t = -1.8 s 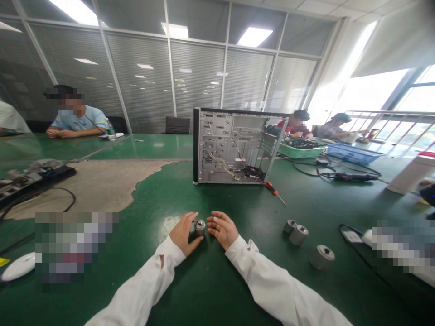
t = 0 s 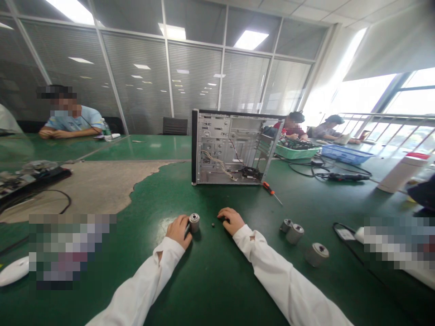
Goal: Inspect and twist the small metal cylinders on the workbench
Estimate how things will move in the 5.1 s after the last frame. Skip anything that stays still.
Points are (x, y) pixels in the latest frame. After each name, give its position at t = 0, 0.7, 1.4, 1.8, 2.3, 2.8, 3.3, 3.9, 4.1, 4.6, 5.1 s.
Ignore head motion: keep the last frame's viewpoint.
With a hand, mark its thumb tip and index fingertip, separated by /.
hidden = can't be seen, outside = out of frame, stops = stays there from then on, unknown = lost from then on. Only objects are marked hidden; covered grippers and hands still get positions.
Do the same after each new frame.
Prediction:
gray metal cylinder: (194, 223) (194, 223) (194, 223) (200, 227) (251, 264) (334, 277) (329, 267) stops
left hand: (188, 233)/(192, 218) (188, 233)/(191, 219) (188, 234)/(192, 220) (190, 236)/(199, 226) (195, 236)/(205, 235) (196, 234)/(204, 234) (190, 232)/(198, 229) (184, 231)/(191, 228) stops
right hand: (227, 222)/(218, 219) (227, 223)/(217, 219) (227, 223)/(217, 219) (210, 234)/(205, 217) (251, 274)/(247, 246) (337, 283)/(347, 267) (238, 264)/(230, 242) (281, 262)/(274, 254) (335, 267)/(332, 259) (334, 262)/(329, 258) (329, 262)/(333, 249)

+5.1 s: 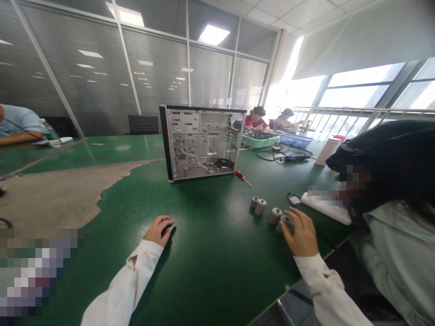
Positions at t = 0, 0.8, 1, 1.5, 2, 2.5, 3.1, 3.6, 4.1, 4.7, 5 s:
gray metal cylinder: (260, 206) (228, 220) (197, 221) (175, 217) (174, 217) (173, 216) (173, 216) (173, 217) (175, 217) (176, 221) (177, 221)
left hand: (168, 227)/(174, 224) (166, 230)/(173, 226) (166, 231)/(173, 224) (176, 225)/(172, 209) (176, 221)/(172, 207) (176, 221)/(174, 208) (176, 221)/(173, 208) (175, 221)/(175, 212) (171, 217)/(165, 211) (172, 218)/(172, 214) (173, 216)/(172, 216)
right hand: (282, 223)/(284, 212) (232, 220)/(228, 214) (201, 221)/(195, 215) (190, 227)/(184, 209) (236, 210)/(229, 201) (249, 201)/(244, 199) (257, 203)/(251, 199) (190, 217)/(185, 204) (187, 222)/(184, 204) (184, 231)/(181, 205) (183, 229)/(181, 206)

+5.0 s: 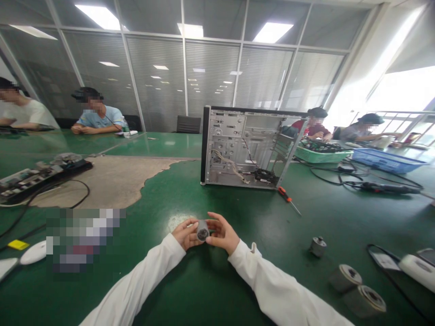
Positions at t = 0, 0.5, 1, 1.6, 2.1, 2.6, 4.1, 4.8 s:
gray metal cylinder: (203, 231) (207, 228) (208, 224) (208, 223) (207, 224) (205, 226) (196, 219) (204, 231)
left hand: (199, 224)/(199, 222) (200, 223)/(199, 225) (200, 227)/(198, 224) (202, 227)/(202, 225) (202, 225)/(202, 221) (203, 227)/(202, 222) (191, 219)/(193, 215) (203, 240)/(211, 230)
right hand: (207, 243)/(210, 215) (212, 235)/(209, 219) (214, 229)/(210, 218) (214, 228)/(212, 219) (213, 227)/(212, 219) (210, 230)/(214, 219) (215, 224)/(214, 219) (219, 222)/(220, 219)

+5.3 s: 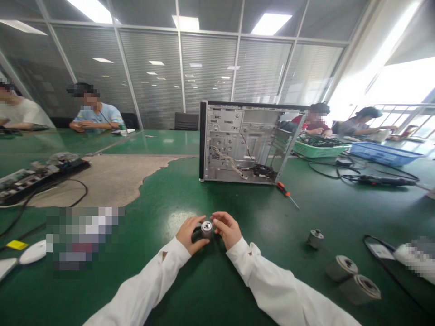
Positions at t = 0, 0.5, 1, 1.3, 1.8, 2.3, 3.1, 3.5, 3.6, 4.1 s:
gray metal cylinder: (207, 229) (205, 232) (204, 230) (205, 230) (204, 230) (195, 222) (196, 221) (372, 312) stops
left hand: (208, 241)/(206, 219) (207, 237)/(206, 225) (204, 239)/(203, 227) (204, 239)/(203, 227) (204, 239)/(203, 226) (195, 227)/(193, 217) (194, 232)/(193, 213) (190, 240)/(184, 219) (189, 245)/(183, 224) (185, 253)/(182, 232)
right hand: (214, 221)/(214, 216) (214, 222)/(212, 217) (212, 222)/(210, 217) (208, 225)/(205, 221) (210, 220)/(207, 217) (217, 225)/(215, 224) (227, 215)/(225, 211) (235, 232)/(231, 226) (234, 239)/(230, 232) (208, 248)/(208, 233)

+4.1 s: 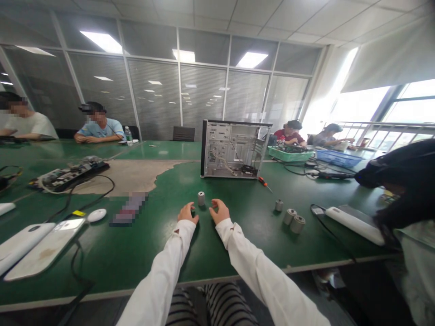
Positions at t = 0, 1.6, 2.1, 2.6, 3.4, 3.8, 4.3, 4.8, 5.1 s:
gray metal cylinder: (289, 216) (289, 216) (289, 216) (289, 216) (289, 216) (289, 216) (289, 216) (288, 212) (284, 207)
left hand: (196, 216)/(193, 204) (200, 191)/(205, 187) unknown
right hand: (212, 209)/(211, 201) (291, 217)/(299, 209) (225, 210)/(219, 200) (220, 204)/(215, 206) (307, 229)/(306, 225) (307, 230)/(306, 224) (293, 215)/(295, 209) (285, 210)/(284, 206) (279, 205)/(277, 202)

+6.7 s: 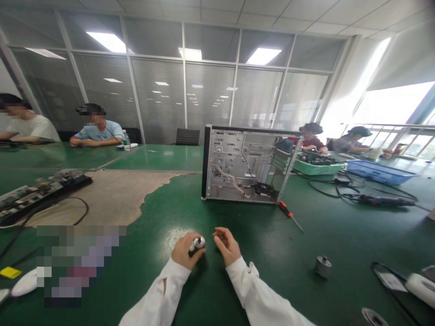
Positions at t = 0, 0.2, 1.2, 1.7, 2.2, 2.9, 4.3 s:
gray metal cylinder: (197, 245) (197, 246) (209, 244) (212, 232) (206, 240) (197, 234) (199, 248)
left hand: (202, 249)/(200, 239) (198, 242)/(192, 234) (200, 235)/(200, 242) (210, 253)/(201, 232) (211, 252)/(199, 234) (193, 233)/(201, 237) (201, 252)/(202, 241)
right hand: (216, 238)/(216, 231) (215, 239)/(215, 232) (210, 253)/(213, 232) (216, 234)/(222, 227) (208, 241)/(213, 235) (217, 234)/(212, 232) (216, 236)/(215, 232)

